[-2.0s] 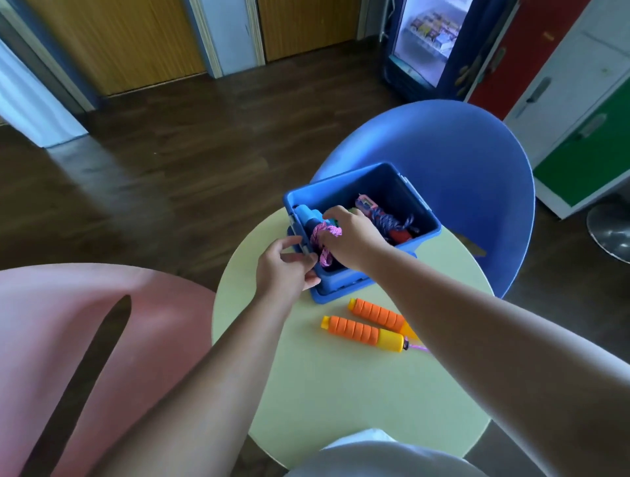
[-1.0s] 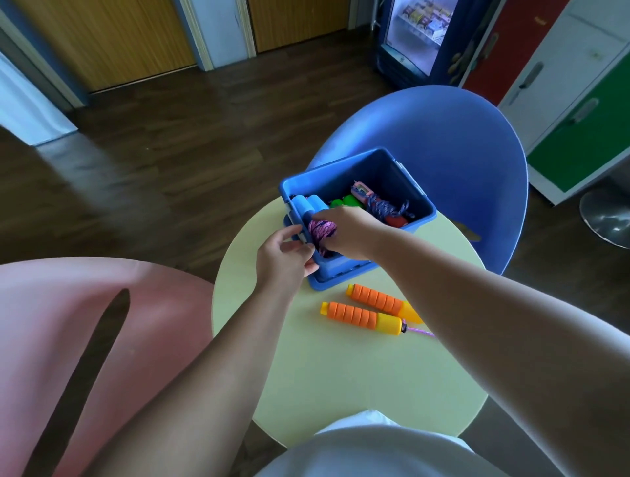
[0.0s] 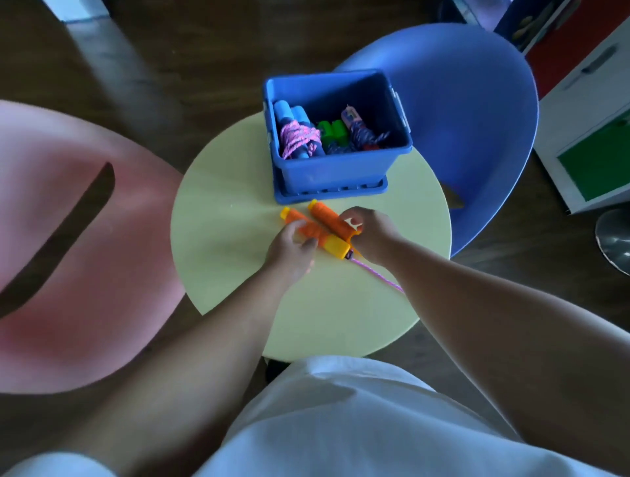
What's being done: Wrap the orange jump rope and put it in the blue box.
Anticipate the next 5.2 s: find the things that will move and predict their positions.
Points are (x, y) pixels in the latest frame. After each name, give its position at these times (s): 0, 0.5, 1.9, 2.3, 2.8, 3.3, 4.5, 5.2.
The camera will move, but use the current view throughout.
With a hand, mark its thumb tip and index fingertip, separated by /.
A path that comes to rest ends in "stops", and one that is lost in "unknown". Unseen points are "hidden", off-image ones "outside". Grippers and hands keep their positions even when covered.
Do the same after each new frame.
orange jump rope with pink cord: (323, 228) (335, 244) (295, 238) (303, 198) (294, 185) (280, 125) (275, 177) (291, 244)
left hand: (319, 237)/(313, 226) (335, 252)/(327, 242) (209, 342)/(237, 188) (202, 178)/(214, 108) (187, 134)/(192, 103) (245, 197)/(248, 184) (295, 210)/(297, 212) (320, 190)/(291, 189)
right hand: (358, 237)/(338, 222) (351, 261)/(345, 237) (390, 193)/(428, 113) (381, 185)/(374, 164) (361, 191)/(355, 159) (339, 126)/(338, 101) (325, 195)/(325, 166) (331, 208)/(342, 202)

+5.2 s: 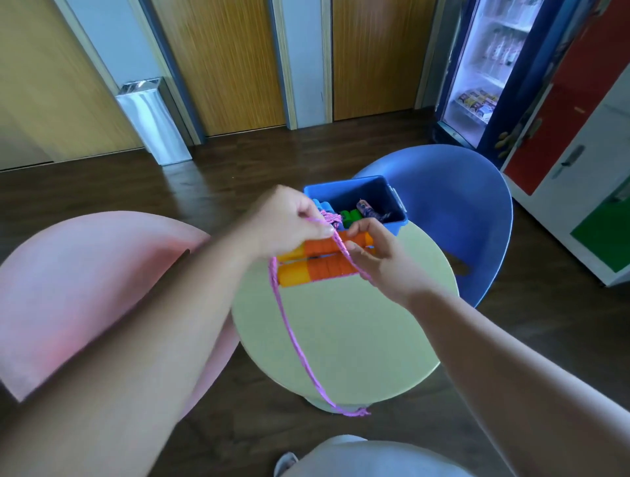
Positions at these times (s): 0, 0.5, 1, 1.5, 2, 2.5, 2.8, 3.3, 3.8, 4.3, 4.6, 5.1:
orange jump rope with pink cord: (321, 260) (319, 263) (340, 249) (326, 198) (311, 222) (330, 219) (335, 238) (361, 177) (336, 217) (356, 237) (340, 261) (361, 189)
left hand: (336, 231)/(320, 233) (345, 223)/(334, 222) (335, 210)/(326, 215) (333, 240)/(326, 258) (333, 167)/(323, 188) (329, 168)/(313, 182) (338, 156)/(327, 168) (382, 247)/(378, 265) (358, 165)/(340, 186) (351, 195)/(335, 211) (347, 196)/(339, 211) (377, 217)/(375, 237)
right hand: (343, 244)/(350, 241) (348, 248)/(343, 245) (377, 229)/(364, 232) (369, 194)/(362, 190) (353, 216)/(340, 210) (345, 221)/(342, 208) (359, 237)/(355, 225) (381, 181)/(374, 171) (350, 220)/(345, 202) (376, 239)/(364, 222) (369, 250)/(364, 238) (371, 200)/(364, 186)

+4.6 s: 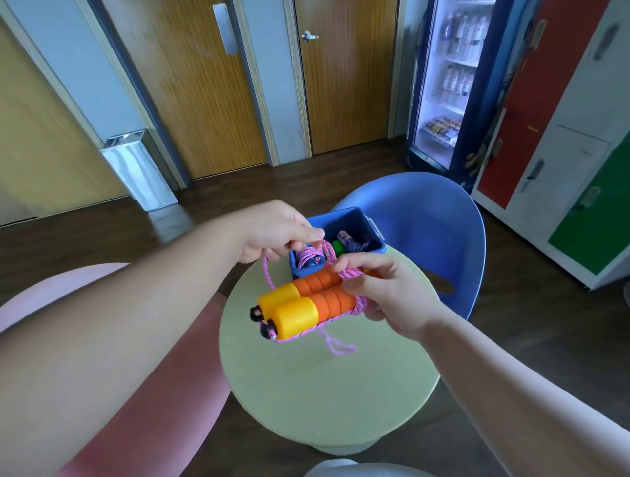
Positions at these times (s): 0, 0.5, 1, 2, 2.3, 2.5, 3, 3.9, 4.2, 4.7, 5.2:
orange jump rope with pink cord: (315, 299) (328, 229) (305, 256) (328, 210) (322, 224) (302, 233) (307, 231) (334, 239) (314, 237) (316, 245) (314, 245)
left hand: (317, 235)/(312, 250) (345, 254)/(345, 273) (324, 203)/(314, 228) (346, 240)/(349, 264) (315, 169)/(313, 199) (320, 171)/(314, 202) (329, 177)/(321, 206) (271, 234)/(278, 229) (312, 273)/(320, 274) (270, 263)/(276, 260) (291, 233)/(283, 234)
right hand: (340, 286)/(333, 276) (340, 237)/(332, 225) (324, 258)/(312, 240) (338, 213)/(337, 199) (329, 241)/(330, 215) (314, 259)/(312, 222) (302, 250)/(311, 216) (349, 240)/(354, 228) (328, 233)/(330, 223) (331, 237)/(330, 219) (321, 238)/(338, 223)

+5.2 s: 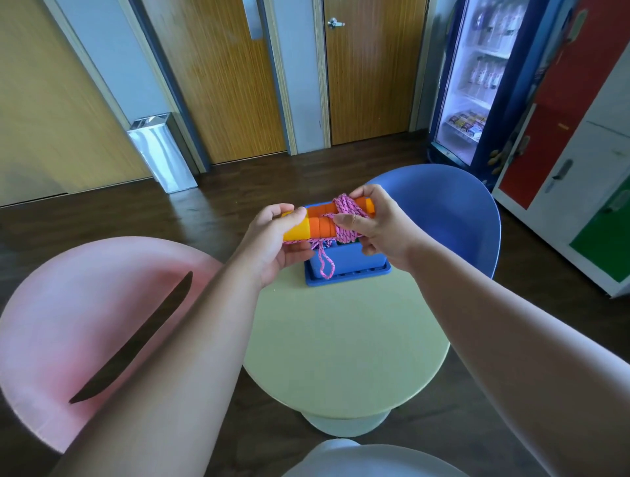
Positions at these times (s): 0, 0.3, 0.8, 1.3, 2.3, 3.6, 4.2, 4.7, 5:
orange jump rope with pink cord: (327, 221) (326, 221) (320, 212) (300, 205) (307, 244) (346, 271) (383, 283) (372, 268) (367, 252)
left hand: (305, 209)/(298, 210) (303, 211)/(298, 212) (290, 205)/(289, 205) (268, 206)/(266, 211) (281, 228)/(276, 230) (320, 257)/(316, 263) (364, 265)/(356, 264) (346, 253)/(346, 257) (353, 246)/(343, 240)
right hand: (333, 214)/(351, 201) (335, 208)/(350, 199) (376, 182)/(354, 191) (294, 268)/(303, 256) (364, 231)/(359, 235) (356, 260)/(372, 254) (386, 265)/(398, 263) (390, 259)/(389, 251) (388, 226)/(387, 245)

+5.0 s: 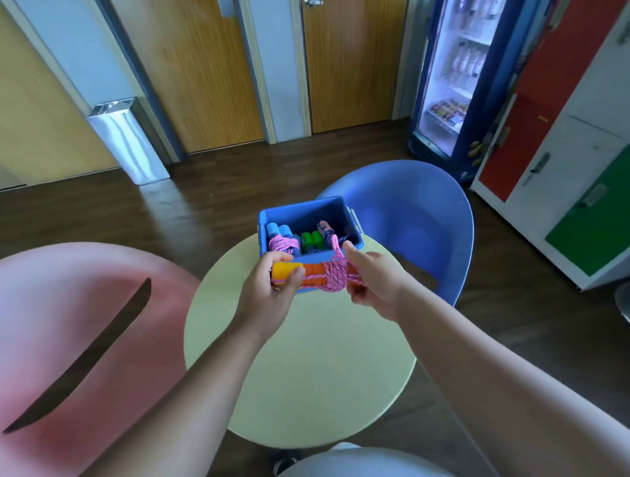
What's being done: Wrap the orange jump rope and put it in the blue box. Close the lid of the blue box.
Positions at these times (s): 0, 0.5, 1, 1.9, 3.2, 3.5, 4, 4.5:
dark blue jump rope with pink cord: (282, 241) (282, 241) (282, 241) (282, 241) (282, 241) (282, 241) (282, 243) (282, 254)
orange jump rope with pink cord: (319, 274) (296, 252) (296, 263) (301, 221) (303, 236) (307, 236) (311, 238) (316, 249)
left hand: (301, 268)/(293, 260) (266, 226)/(273, 238) (280, 234)/(282, 239) (263, 231)/(264, 224) (268, 246)/(262, 226) (269, 244)/(261, 226) (265, 240)/(260, 226) (262, 252)/(258, 235)
right hand: (343, 243)/(342, 265) (327, 230)/(327, 238) (306, 258)/(325, 236) (299, 229)/(305, 221) (305, 244)/(300, 240) (333, 217)/(327, 215) (352, 228)/(351, 214) (362, 237)/(360, 219)

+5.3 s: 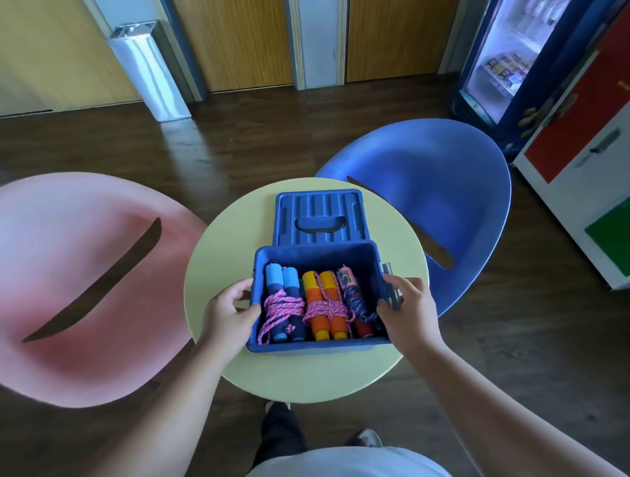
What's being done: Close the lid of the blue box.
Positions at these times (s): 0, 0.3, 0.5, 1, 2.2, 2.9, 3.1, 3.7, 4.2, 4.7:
blue plastic box: (320, 296) (324, 301) (323, 301) (326, 310) stops
blue box lid with black handle: (320, 219) (320, 219) (320, 219) (320, 219) (321, 222) (326, 197) (325, 233) (324, 300) stops
left hand: (254, 303)/(253, 278) (258, 309)/(258, 282) (261, 307)/(258, 281) (251, 262)/(246, 249) (274, 227)/(278, 210) (266, 208)/(268, 186) (257, 245)/(258, 221) (253, 309)/(254, 285) (256, 305)/(254, 283) (255, 306)/(240, 287)
right hand: (386, 300)/(388, 275) (387, 309)/(393, 284) (386, 309)/(393, 283) (380, 271)/(390, 260) (369, 222)/(361, 212) (383, 199)/(378, 178) (386, 238)/(381, 212) (396, 314)/(391, 296) (394, 308)/(390, 282) (397, 308)/(395, 282)

